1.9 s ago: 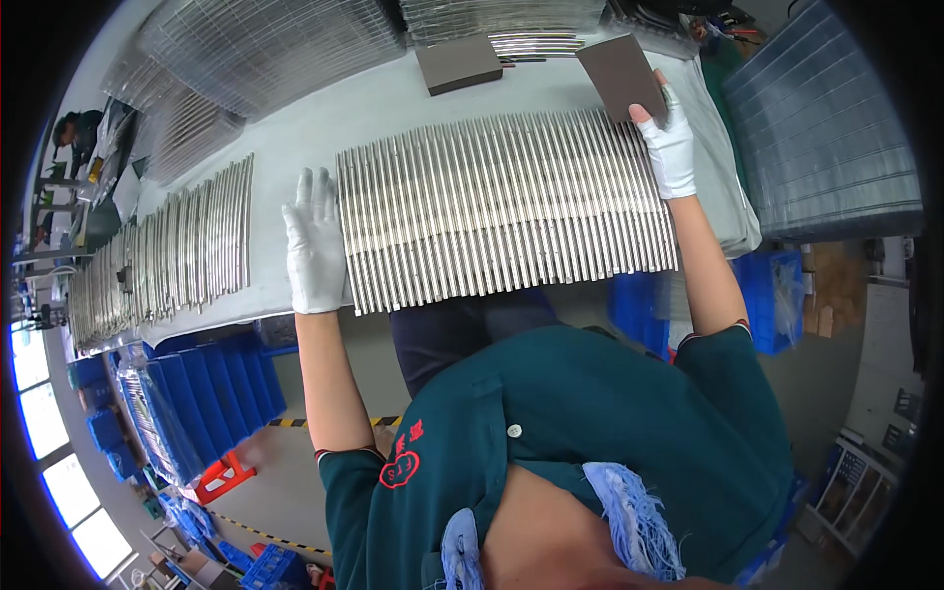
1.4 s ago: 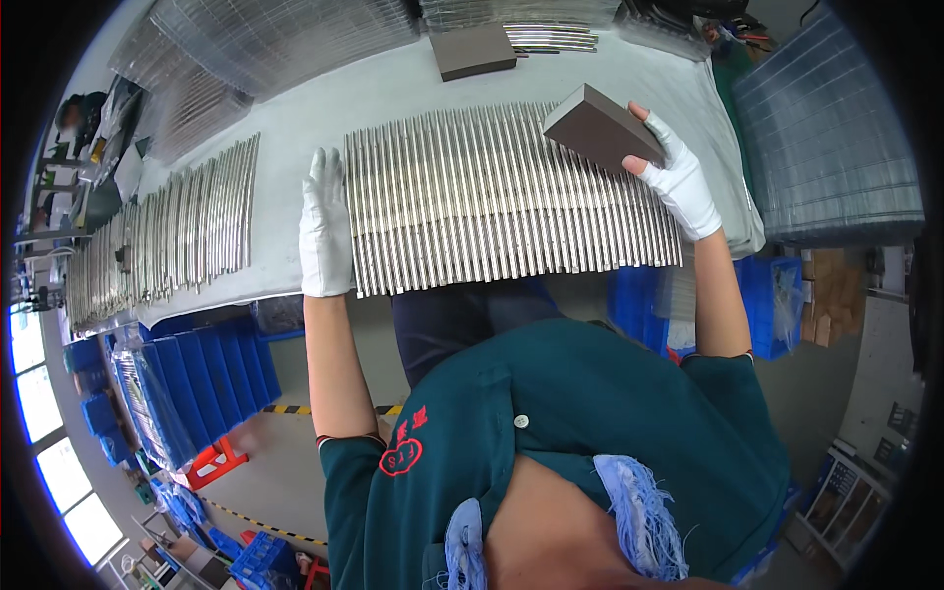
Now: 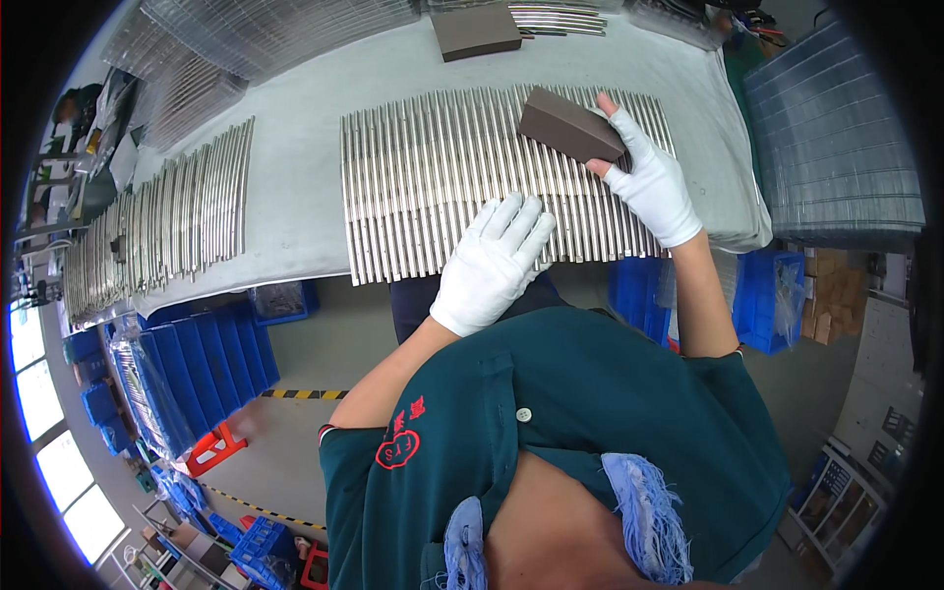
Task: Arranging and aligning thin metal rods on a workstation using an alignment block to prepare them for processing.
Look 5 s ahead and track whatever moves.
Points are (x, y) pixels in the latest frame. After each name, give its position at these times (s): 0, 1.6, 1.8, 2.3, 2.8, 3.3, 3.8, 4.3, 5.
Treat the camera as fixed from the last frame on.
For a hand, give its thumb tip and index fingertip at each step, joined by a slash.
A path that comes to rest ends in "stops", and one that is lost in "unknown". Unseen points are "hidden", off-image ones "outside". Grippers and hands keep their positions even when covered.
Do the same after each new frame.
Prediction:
dark brown rectangular block: (571, 127) (558, 165) (597, 161) (679, 41) (642, 35) (694, 34) (696, 40) stops
left hand: (533, 262)/(548, 215) (545, 279)/(544, 237) (543, 277)/(547, 237) (547, 283)/(553, 224) (539, 274)/(544, 231) (276, 164)/(258, 154) (224, 188)/(223, 178) (210, 198)/(229, 178) (209, 203)/(228, 177)
right hand: (594, 165)/(599, 96) (587, 184)/(563, 136) (628, 174)/(615, 122) (676, 65)/(719, 50) (644, 70)/(683, 42) (687, 60)/(730, 49) stops

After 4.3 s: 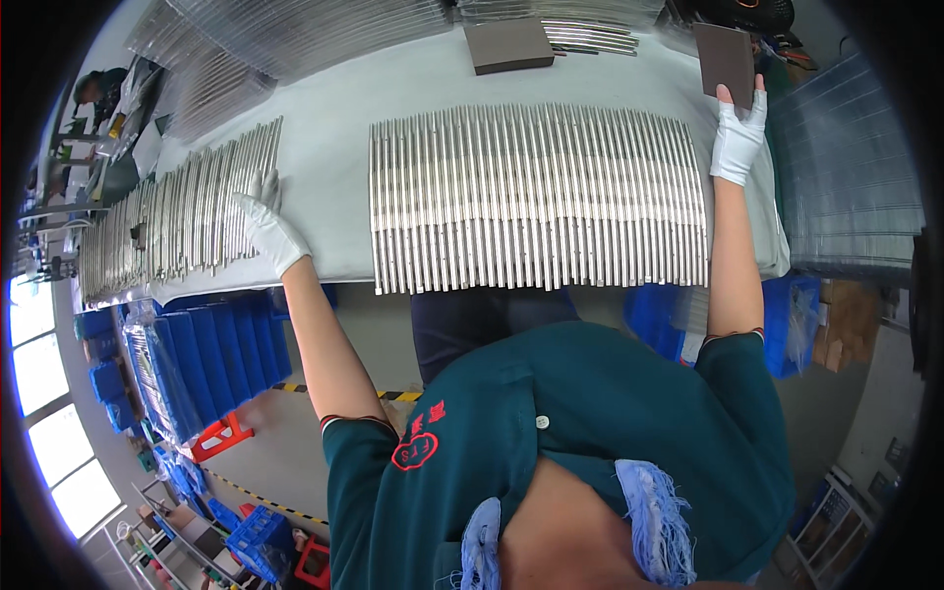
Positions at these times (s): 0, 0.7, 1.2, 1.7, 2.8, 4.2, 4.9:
dark brown rectangular block: (726, 63) (727, 63) (728, 63) (726, 63) hidden (682, 50) (712, 59)

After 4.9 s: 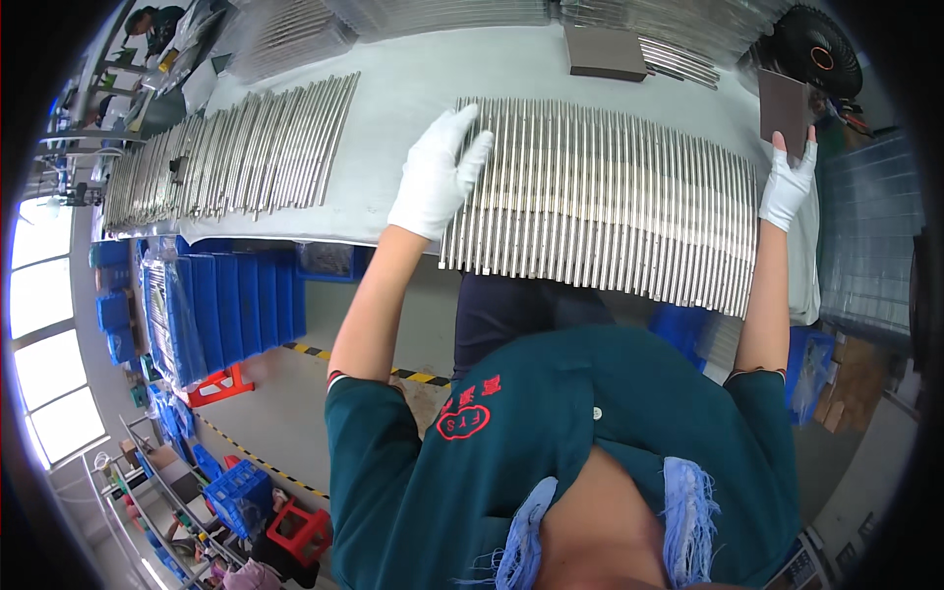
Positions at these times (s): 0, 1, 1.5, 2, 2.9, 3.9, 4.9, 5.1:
dark brown rectangular block: (783, 111) (547, 176) (589, 174) (757, 113) (651, 160) (778, 127) stops
left hand: (496, 149)/(478, 116) (544, 283)/(554, 242) (548, 279)/(556, 242) (548, 283)/(557, 242) (541, 279)/(555, 246) (545, 124)/(542, 85) (538, 120)/(536, 85) (502, 104)/(500, 67)
right hand: (775, 130)/(806, 125) (594, 199)/(564, 152) (626, 197)/(604, 146) (754, 150)/(783, 119) (682, 190)/(682, 132) (771, 148)/(799, 137) stops

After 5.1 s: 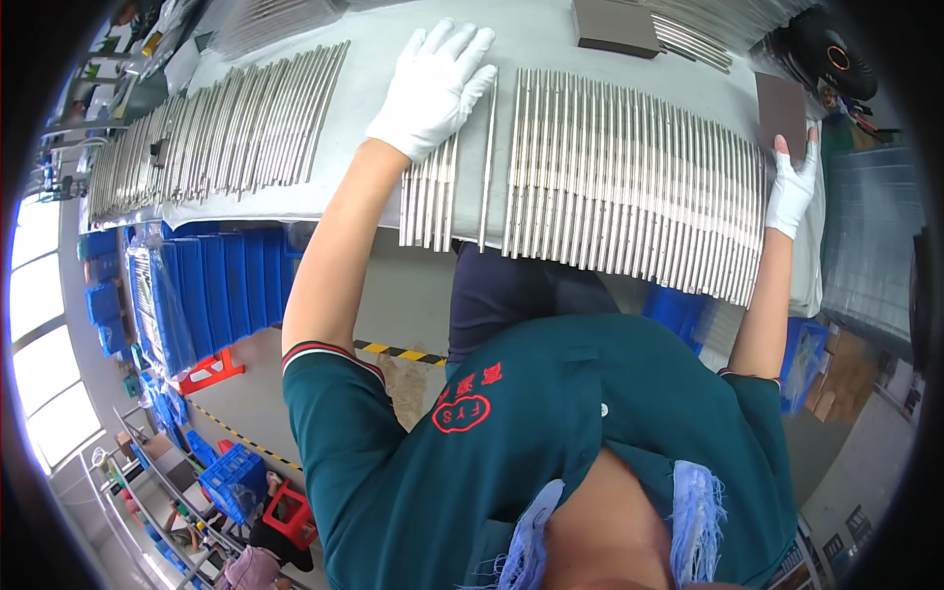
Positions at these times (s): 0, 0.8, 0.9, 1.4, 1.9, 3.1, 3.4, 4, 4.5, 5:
dark brown rectangular block: (782, 115) (777, 114) (776, 113) (805, 126) (799, 118) (809, 136) (799, 130) (794, 129) (818, 147) (813, 148)
aligned row of thin metal rods: (603, 176) (591, 175) (592, 175) (596, 177) (592, 182) (609, 183) (613, 184) (600, 182) (613, 185) (624, 184)
left hand: (501, 74)/(499, 36) (540, 95)/(546, 55) unknown
right hand: (779, 134)/(810, 129) (776, 133)/(804, 125) (775, 131)/(804, 124) (796, 140)/(827, 145) (790, 140)/(827, 143) (796, 148)/(836, 157) (787, 143)/(828, 146) (784, 142)/(824, 142) (802, 153)/(841, 162) unknown

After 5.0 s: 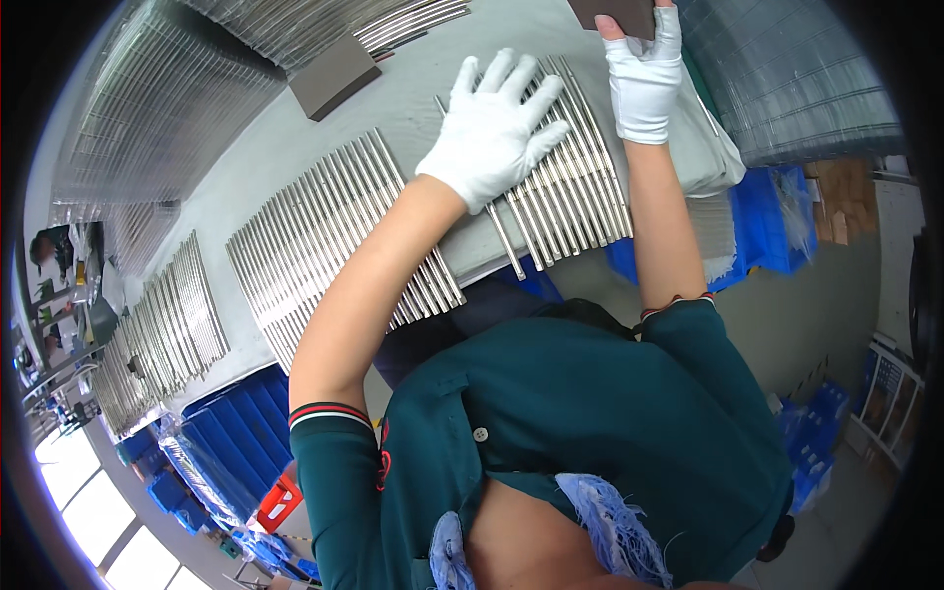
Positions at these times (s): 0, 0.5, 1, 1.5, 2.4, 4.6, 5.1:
dark brown rectangular block: (611, 5) (602, 13) (640, 0) outside outside outside outside
aligned row of thin metal rods: (435, 204) (432, 203) (404, 215) (400, 217) (394, 220) (405, 226) (411, 219)
left hand: (558, 125)/(549, 76) (511, 160)/(497, 102) (591, 237)/(581, 139) unknown

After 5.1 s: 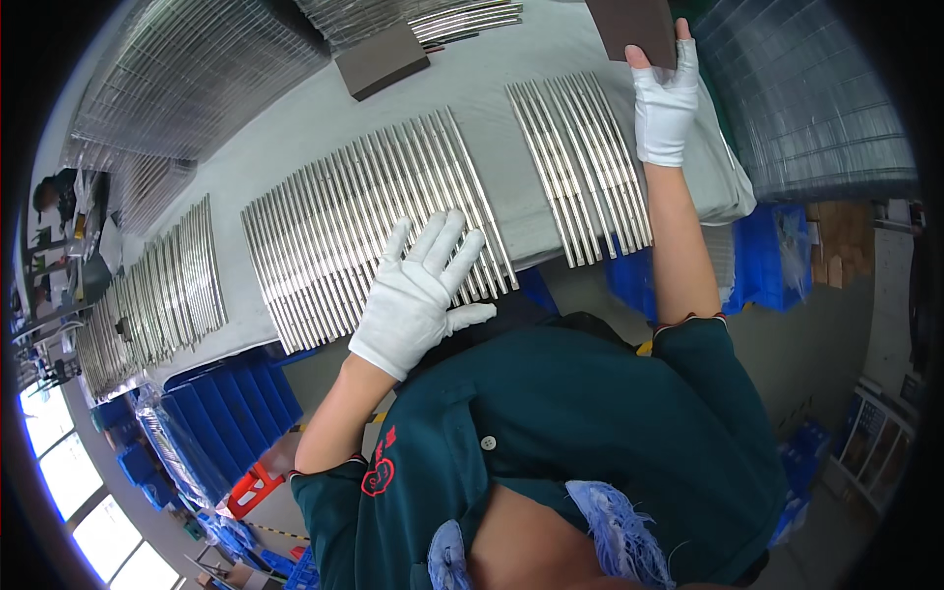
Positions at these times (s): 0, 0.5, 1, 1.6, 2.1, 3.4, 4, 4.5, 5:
aligned row of thin metal rods: (440, 211) (435, 213) (424, 216) (418, 218) (430, 211) (418, 216) stops
left hand: (487, 312)/(472, 229) (535, 312)/(538, 238) (514, 320)/(510, 245) (461, 314)/(429, 239) (515, 307)/(502, 230) (433, 321)/(395, 253) (465, 324)/(440, 252) (470, 321)/(449, 252) (409, 323)/(348, 259)

